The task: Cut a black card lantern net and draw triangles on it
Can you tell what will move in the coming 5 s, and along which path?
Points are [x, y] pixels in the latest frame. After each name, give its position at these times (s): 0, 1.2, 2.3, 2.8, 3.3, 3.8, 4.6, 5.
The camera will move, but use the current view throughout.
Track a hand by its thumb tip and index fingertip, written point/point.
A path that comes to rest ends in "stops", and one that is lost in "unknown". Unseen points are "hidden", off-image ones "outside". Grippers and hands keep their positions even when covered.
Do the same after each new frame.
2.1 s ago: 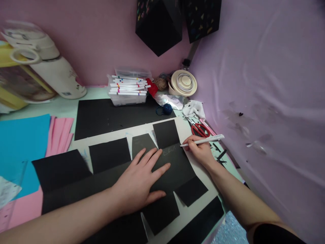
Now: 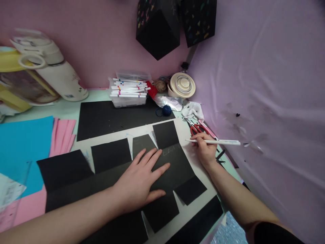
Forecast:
white pen: [213, 142] [211, 146] [190, 158] stops
right hand: [197, 136]/[192, 139] [194, 141]/[195, 139] [174, 156]/[176, 161] stops

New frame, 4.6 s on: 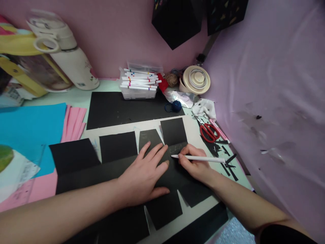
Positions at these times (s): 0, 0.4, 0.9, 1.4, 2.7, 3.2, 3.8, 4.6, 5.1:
white pen: [198, 158] [198, 158] [198, 158] [198, 159] [202, 158] [200, 162] [200, 162] [213, 160] [212, 146]
right hand: [179, 154]/[183, 161] [180, 154]/[183, 160] [179, 154]/[183, 160] [180, 156]/[184, 162] [184, 154]/[190, 161] [180, 158]/[185, 164] [180, 159]/[186, 164] [190, 153]/[194, 160] [194, 144]/[193, 144]

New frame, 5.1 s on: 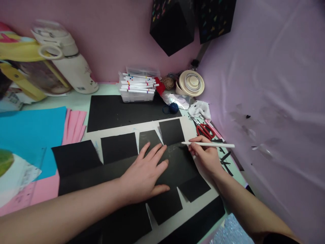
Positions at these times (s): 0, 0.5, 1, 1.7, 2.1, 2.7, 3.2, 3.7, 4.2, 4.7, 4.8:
white pen: [208, 144] [201, 153] [201, 153] [200, 154] [201, 152] [202, 155] [201, 155] [203, 155] [207, 153] [201, 153] [202, 153]
right hand: [191, 143]/[191, 143] [183, 151]/[189, 154] [184, 151]/[188, 155] [184, 152]/[187, 156] [184, 149]/[189, 154] [185, 152]/[188, 157] [184, 153]/[187, 157] [186, 152]/[192, 157] [188, 150]/[194, 155] [185, 150]/[188, 155] [185, 150]/[188, 155]

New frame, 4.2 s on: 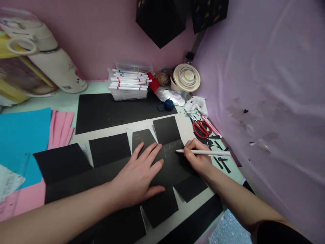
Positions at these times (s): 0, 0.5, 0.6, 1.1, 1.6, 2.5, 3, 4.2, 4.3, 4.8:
white pen: [203, 152] [197, 151] [197, 151] [200, 153] [206, 152] [196, 154] [199, 154] [198, 150] [198, 151] [211, 146]
right hand: [184, 149]/[190, 154] [181, 149]/[184, 154] [180, 149]/[184, 154] [182, 149]/[189, 155] [186, 148]/[193, 155] [179, 153]/[183, 157] [181, 152]/[187, 157] [183, 149]/[189, 154] [183, 150]/[189, 155] [197, 144]/[201, 150]

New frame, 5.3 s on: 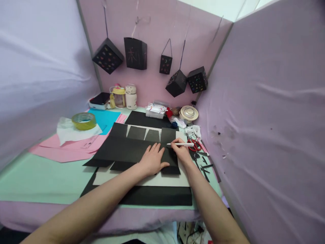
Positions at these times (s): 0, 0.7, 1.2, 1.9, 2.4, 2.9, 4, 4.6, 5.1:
white pen: [180, 144] [173, 141] [175, 146] [175, 146] [176, 146] [177, 146] [176, 145] [178, 145] [177, 142]
left hand: [169, 163]/[164, 149] [163, 163]/[159, 148] stops
right hand: [173, 143]/[173, 144] [164, 144]/[164, 144] [165, 146]/[168, 147] [164, 147]/[167, 147] [166, 146]/[168, 147] [167, 146]/[169, 147] [166, 146]/[169, 147] [168, 146]/[170, 147] [168, 143]/[170, 145]

